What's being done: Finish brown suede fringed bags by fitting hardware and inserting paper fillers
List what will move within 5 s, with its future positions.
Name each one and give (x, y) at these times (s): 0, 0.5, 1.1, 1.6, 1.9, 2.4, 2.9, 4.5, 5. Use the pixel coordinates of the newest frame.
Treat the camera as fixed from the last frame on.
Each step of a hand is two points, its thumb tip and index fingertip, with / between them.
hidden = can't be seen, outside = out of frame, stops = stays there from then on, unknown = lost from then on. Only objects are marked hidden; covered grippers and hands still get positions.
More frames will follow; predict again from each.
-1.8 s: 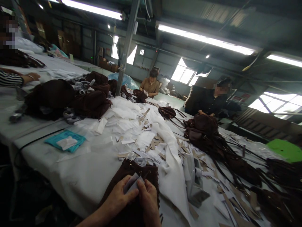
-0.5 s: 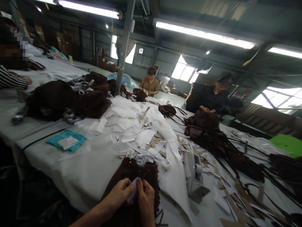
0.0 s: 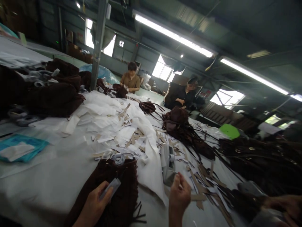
left hand: (114, 186)/(111, 194) (115, 187)/(113, 194) (114, 188)/(112, 193) (112, 185)/(112, 191) (112, 186)/(112, 192) (112, 190)/(112, 195) (113, 184)/(112, 191) (111, 192)/(112, 193) (111, 193)/(112, 193)
right hand: (174, 173)/(175, 172) (175, 166)/(174, 171) (176, 177)/(173, 185) (175, 180)/(174, 185) (159, 188)/(158, 193) (113, 180)/(115, 193) (116, 177)/(115, 189) (174, 165)/(173, 169) (175, 177)/(175, 186)

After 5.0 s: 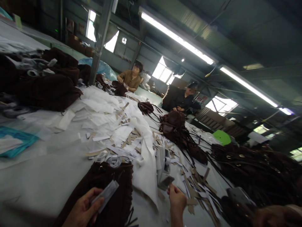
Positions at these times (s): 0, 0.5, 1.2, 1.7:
left hand: (103, 197)/(104, 196) (104, 198)/(103, 195) (102, 192)/(101, 199) (104, 191)/(103, 197)
right hand: (170, 182)/(168, 191) (116, 202)/(113, 211) (103, 197)/(103, 210) (108, 197)/(119, 188)

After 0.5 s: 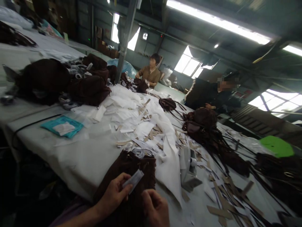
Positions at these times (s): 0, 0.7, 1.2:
left hand: (134, 184)/(133, 181) (133, 178)/(131, 184) (134, 177)/(132, 183)
right hand: (145, 190)/(142, 197) (133, 183)/(133, 194) (137, 184)/(146, 178)

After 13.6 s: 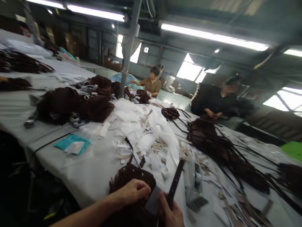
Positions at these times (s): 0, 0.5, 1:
small white paper sheet: (154, 201) (158, 193) (167, 196)
left hand: (152, 189)/(152, 196) (161, 198)/(153, 205) (172, 200)/(163, 201)

